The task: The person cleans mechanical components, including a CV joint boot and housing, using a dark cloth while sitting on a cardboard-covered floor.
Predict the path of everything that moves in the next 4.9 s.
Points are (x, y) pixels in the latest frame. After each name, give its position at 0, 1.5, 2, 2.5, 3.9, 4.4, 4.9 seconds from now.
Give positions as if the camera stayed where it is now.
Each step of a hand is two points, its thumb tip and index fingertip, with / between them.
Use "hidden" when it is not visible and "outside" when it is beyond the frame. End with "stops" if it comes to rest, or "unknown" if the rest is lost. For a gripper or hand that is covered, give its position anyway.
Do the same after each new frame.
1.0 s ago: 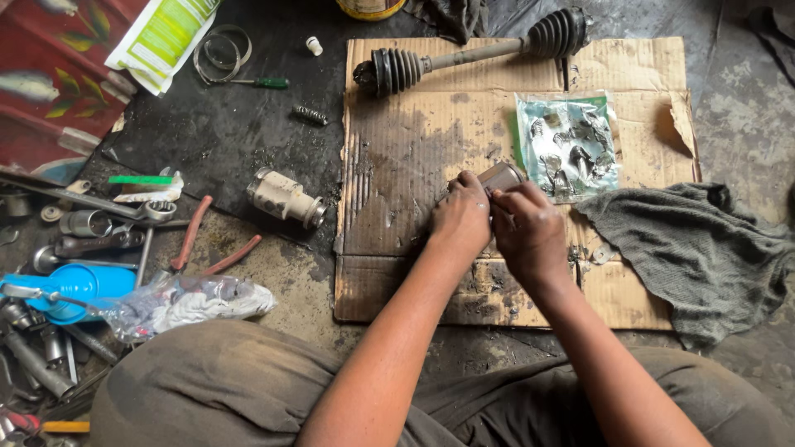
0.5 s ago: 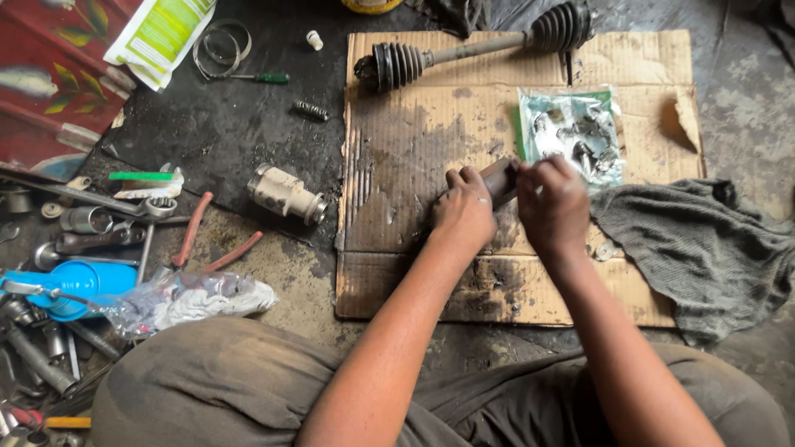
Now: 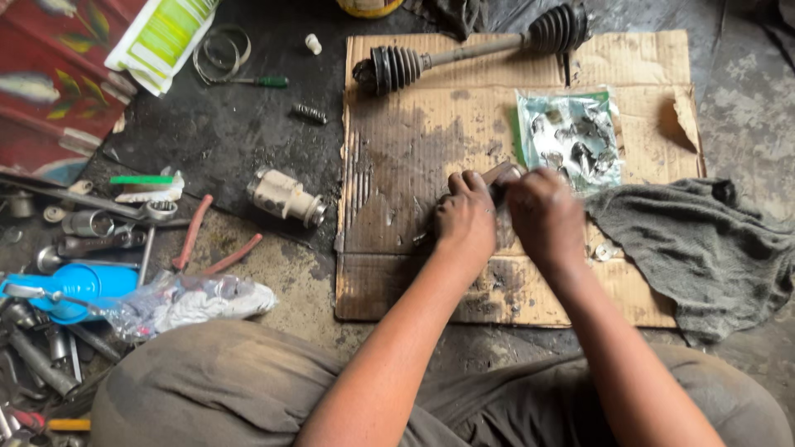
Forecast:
small dark scrap of abrasive cloth: (503, 186) hidden (522, 171) (517, 168) (485, 188) (511, 174) (514, 171)
left hand: (471, 224)/(463, 176) (470, 209)/(457, 180) (437, 181)/(425, 139) (483, 214)/(453, 187) (466, 191)/(469, 191) (474, 214)/(468, 186) (465, 210)/(466, 183)
right hand: (508, 179)/(504, 183) (497, 188)/(498, 190) (531, 175)/(531, 170) (527, 176)/(525, 167) (490, 191)/(492, 199) (519, 173)/(519, 178) (506, 179)/(498, 188)

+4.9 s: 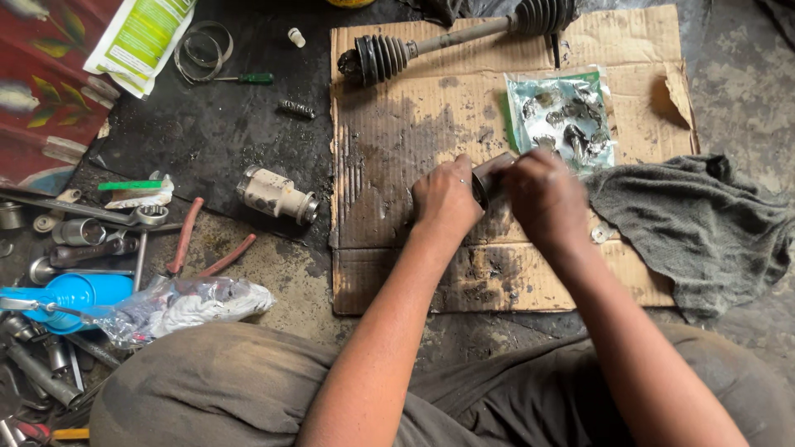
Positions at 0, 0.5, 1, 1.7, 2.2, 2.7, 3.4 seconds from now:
dark cylindrical metal CV joint housing: (492, 179) (493, 169) (489, 163) (488, 169) (487, 174) (485, 173) (467, 140)
small dark scrap of abrasive cloth: (510, 161) (513, 158) (485, 176) hidden hidden (507, 163) (547, 151)
left hand: (462, 203)/(462, 176) (486, 203)/(466, 189) (480, 188)/(461, 187) (476, 194)/(461, 183) (471, 200)/(459, 185) (469, 200)/(457, 184) (458, 169)/(441, 163)
right hand: (501, 170)/(494, 179) (520, 163)/(520, 165) (495, 182)/(494, 179) (492, 175)/(491, 182) (508, 168)/(505, 176) (517, 171)/(517, 173) (548, 167)/(548, 156)

